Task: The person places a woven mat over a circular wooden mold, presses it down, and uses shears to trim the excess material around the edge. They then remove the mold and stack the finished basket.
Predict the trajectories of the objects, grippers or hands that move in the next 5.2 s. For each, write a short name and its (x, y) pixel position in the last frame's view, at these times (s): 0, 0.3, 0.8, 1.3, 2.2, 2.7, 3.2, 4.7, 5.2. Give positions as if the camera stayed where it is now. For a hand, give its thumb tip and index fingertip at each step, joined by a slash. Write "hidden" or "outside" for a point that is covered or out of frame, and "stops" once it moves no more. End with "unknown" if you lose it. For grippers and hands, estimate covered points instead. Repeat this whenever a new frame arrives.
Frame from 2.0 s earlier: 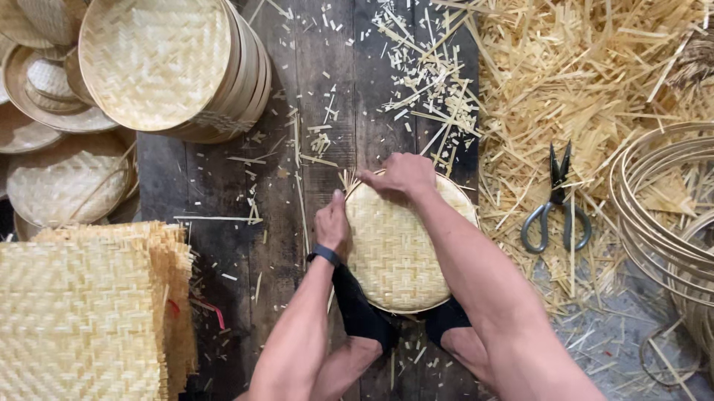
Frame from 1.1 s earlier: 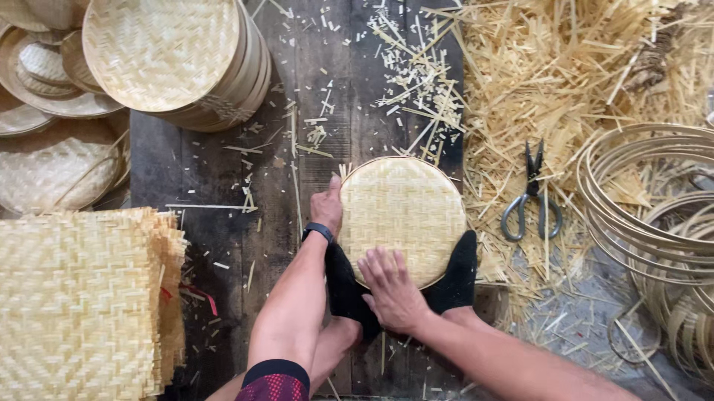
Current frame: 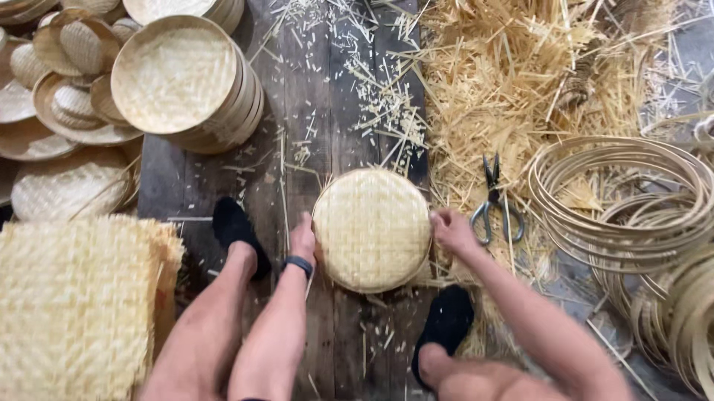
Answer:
round woven bamboo basket: (371, 229) (375, 213) (385, 246) (384, 245) (384, 240) (381, 237) (378, 236) stops
black metal shears: (494, 200) (494, 200) (494, 200) (494, 200) (495, 237) (464, 195) (518, 118) (435, 227) (438, 225)
pile of bamboo scraps: (524, 95) (524, 95) (524, 95) (524, 95) (524, 95) (530, 80) (595, 47) (561, 74) (561, 74)
left hand: (305, 214)/(312, 220) (290, 211)/(307, 206) (327, 228)/(314, 228) (366, 256)/(350, 222) (418, 241)/(388, 199) (411, 241)/(382, 205) (404, 252)/(379, 219) (407, 249)/(389, 213) (399, 262)/(396, 223)
right hand: (433, 217)/(434, 220) (454, 196)/(438, 208) (438, 220)/(445, 211) (399, 239)/(395, 207) (494, 261)/(494, 253) (464, 203)/(470, 203) (515, 122)/(527, 133) (439, 233)/(453, 230) (439, 228)/(455, 229)

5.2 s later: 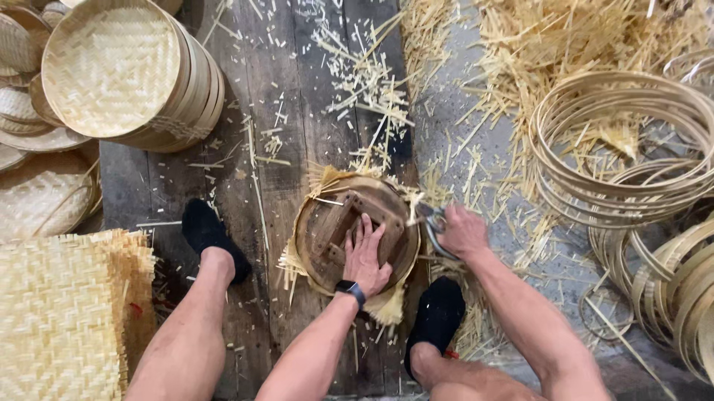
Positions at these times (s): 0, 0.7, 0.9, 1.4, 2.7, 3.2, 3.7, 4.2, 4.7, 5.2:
black metal shears: (431, 221) (440, 226) (432, 222) (423, 212) (417, 212) (416, 217) (419, 218) (419, 227) (428, 227) (429, 215)
left hand: (387, 266)/(382, 224) (405, 242)/(357, 224) (406, 249)/(369, 220) (402, 259)/(373, 222) (396, 236)/(344, 212) (394, 257)/(362, 210) (383, 271)/(374, 216) (390, 236)/(346, 221) (395, 259)/(362, 225) (386, 279)/(373, 231)
right hand: (433, 222)/(451, 222) (438, 232)/(456, 224) (434, 231)/(451, 219) (434, 219)/(445, 212) (426, 220)/(438, 200) (419, 209)/(438, 191) (425, 212)/(440, 214) (433, 223)/(443, 222) (440, 218)/(446, 215) (448, 225)/(457, 220)

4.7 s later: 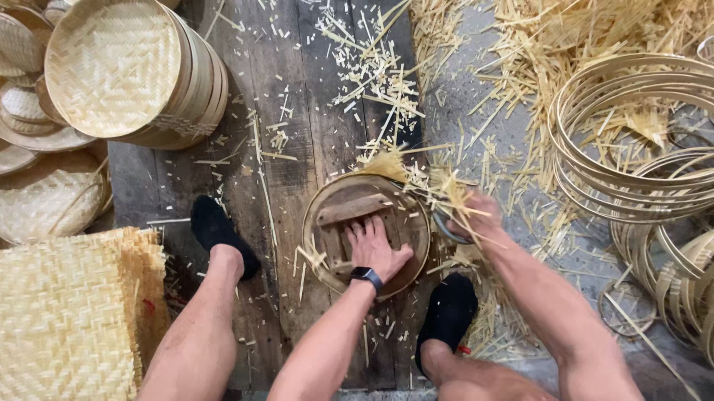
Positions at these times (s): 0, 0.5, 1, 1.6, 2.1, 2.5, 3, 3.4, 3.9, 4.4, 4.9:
round woven bamboo basket: (367, 236) (370, 234) (370, 237) (368, 242) (369, 240) (371, 244) (370, 245) (371, 244) (372, 244) (381, 223) (379, 215)
circular wooden mold: (367, 236) (370, 234) (370, 237) (368, 242) (369, 240) (371, 244) (372, 245) (371, 244) (372, 244) (381, 223) (380, 214)
black metal shears: (442, 214) (443, 201) (452, 206) (445, 209) (454, 211) (476, 175) (482, 180) stops
left hand: (407, 248)/(373, 213) (398, 268)/(384, 219) (380, 285)/(389, 234) (368, 290)/(391, 245) (370, 287)/(392, 246) (383, 246)/(382, 247) (393, 183)/(382, 183) (361, 173)/(354, 183) (321, 209)/(316, 211) (324, 243)/(323, 244) (358, 270)/(354, 272)
right hand: (455, 203)/(461, 200) (463, 211)/(473, 205) (461, 211)/(477, 207) (446, 221)/(464, 208) (464, 212)/(475, 215) (478, 192)/(504, 185) (421, 225)/(428, 223) (425, 229)/(432, 230) (430, 243)/(437, 241) (440, 232)/(444, 226) (435, 234)/(439, 234)

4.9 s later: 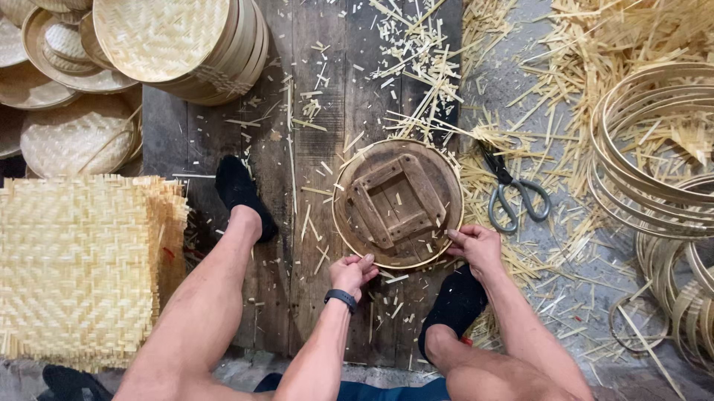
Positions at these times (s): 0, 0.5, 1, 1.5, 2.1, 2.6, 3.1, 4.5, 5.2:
round woven bamboo basket: (398, 204) (401, 178) (374, 156) (380, 198) (393, 186) outside outside (128, 9) (128, 9)
circular wooden mold: (398, 204) (423, 194) (489, 255) (448, 253) (418, 226) (395, 205) (379, 199) stops
square woven bamboo mat: (74, 271) (74, 271) (74, 271) (74, 271) (74, 271) (74, 271) (74, 271) (66, 247) (381, 201)
left hand: (368, 256)/(363, 257) (368, 220)/(352, 211) (306, 157)/(307, 150) (314, 149)/(317, 160) (407, 266)/(419, 241) (259, 95)/(268, 86) (216, 58)/(228, 38) (110, 210)/(120, 230) (387, 270)/(393, 253)
right hand: (451, 231)/(454, 232) (416, 194)/(413, 175) (534, 243)/(501, 214) (471, 226)/(443, 226) (455, 251)/(451, 259) (463, 255)/(459, 263) (461, 254)/(458, 256) (452, 231)/(434, 241) (478, 218)/(460, 215)

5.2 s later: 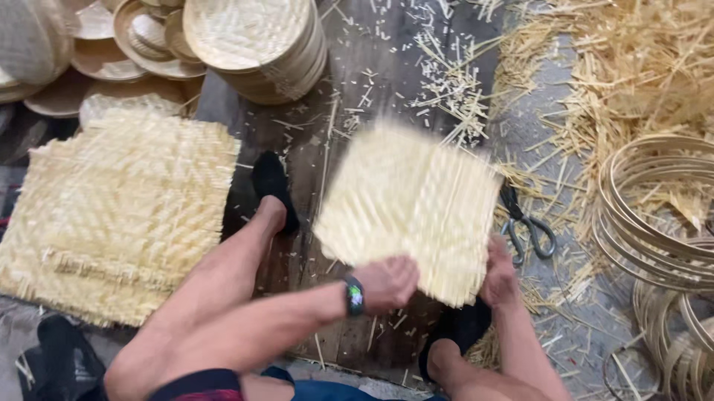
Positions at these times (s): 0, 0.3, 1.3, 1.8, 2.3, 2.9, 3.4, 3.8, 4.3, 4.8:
square woven bamboo mat: (408, 212) (408, 222) (447, 236) (407, 219) (398, 220) (407, 212) stops
thin bamboo hoop: hidden hidden hidden hidden (712, 210) outside (453, 163) (423, 214) (410, 192) (408, 214)
left hand: (408, 270)/(415, 255) (396, 247)/(387, 242) (423, 274)/(421, 277) (348, 217)/(342, 216) (347, 216)/(339, 211) (371, 183)/(336, 146) (338, 136)/(360, 146) (329, 155)/(336, 173) (337, 169)/(339, 170) (349, 209)/(346, 191)
right hand: (486, 243)/(470, 240) (455, 247)/(459, 246) (400, 259)/(409, 227) (400, 254)/(406, 222) (619, 215)/(652, 204) (700, 195)/(695, 197) (589, 131)/(568, 107) (499, 180)/(487, 164) (480, 204)/(485, 189) (468, 223)/(474, 214)

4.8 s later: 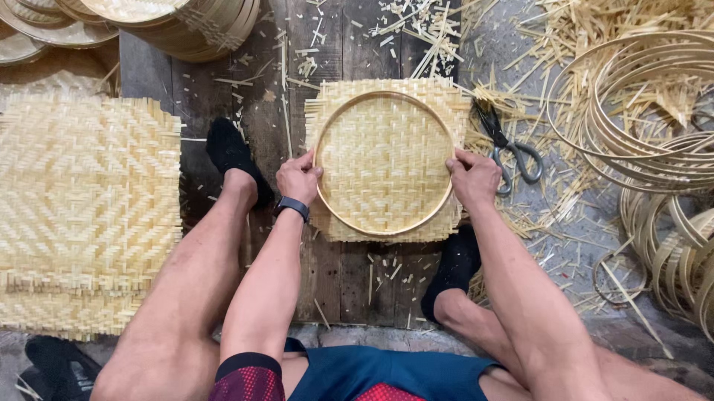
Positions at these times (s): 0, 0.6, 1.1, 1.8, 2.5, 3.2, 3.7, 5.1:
square woven bamboo mat: (385, 159) (385, 159) (385, 159) (389, 158) (386, 159) (389, 178) (392, 176) (379, 187)
thin bamboo hoop: (385, 163) (386, 164) (385, 163) (390, 167) (391, 169) (389, 179) (392, 177) (383, 185)
left hand: (319, 170)/(312, 149) (319, 172)/(312, 160) (319, 169)/(313, 158) (373, 102)/(374, 94) (374, 102)/(377, 96) (386, 109)/(371, 124) (393, 103)/(371, 121) (328, 124)/(334, 153)
right hand: (451, 162)/(456, 150) (452, 162)/(461, 152) (451, 162)/(458, 155) (351, 234)/(354, 194) (370, 184)/(374, 161) (427, 116)/(422, 116) (442, 116)/(440, 148) (343, 108)/(380, 129)

